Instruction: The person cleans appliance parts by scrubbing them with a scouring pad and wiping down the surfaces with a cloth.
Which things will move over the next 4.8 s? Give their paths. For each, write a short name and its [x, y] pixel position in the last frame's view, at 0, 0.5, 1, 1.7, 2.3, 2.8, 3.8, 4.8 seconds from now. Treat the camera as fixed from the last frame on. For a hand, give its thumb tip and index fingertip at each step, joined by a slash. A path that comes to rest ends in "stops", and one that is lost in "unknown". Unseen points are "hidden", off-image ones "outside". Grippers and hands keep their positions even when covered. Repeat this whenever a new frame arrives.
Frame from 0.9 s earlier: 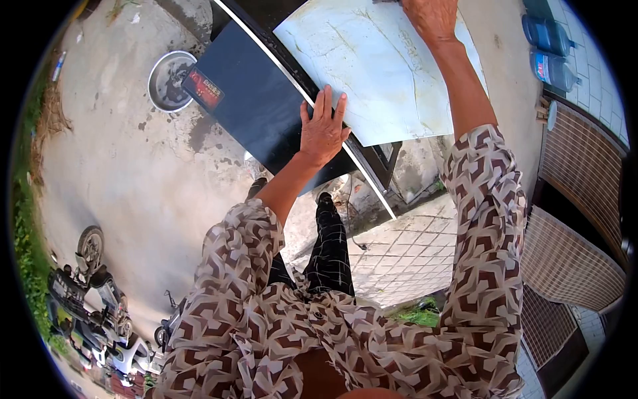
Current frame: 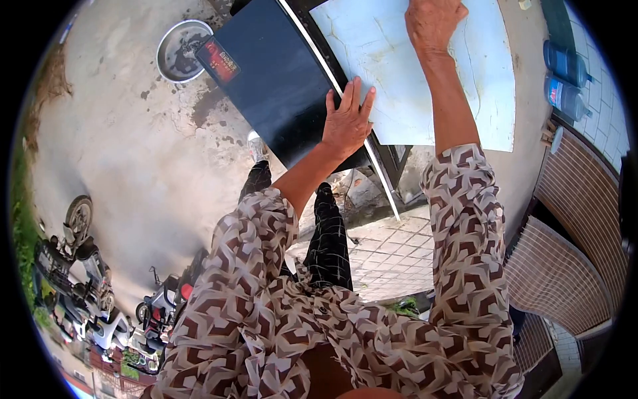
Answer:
gray-brown cleaning cloth: [393, 54] [371, 75] [392, 52] [387, 114] [385, 104] [408, 104] [448, 106] [389, 136]
left hand: [371, 124]/[374, 91] [367, 129]/[368, 97] [368, 131]/[370, 98] [341, 140]/[362, 126] [349, 123]/[358, 103] [380, 99]/[364, 67] [508, 131]/[517, 105] [500, 126]/[510, 122]
right hand: outside [385, 99]/[371, 89] [391, 74]/[379, 60] [392, 134]/[383, 124] [381, 125]/[377, 115] [502, 116]/[517, 111] [468, 104]/[471, 94] [400, 117]/[397, 111]

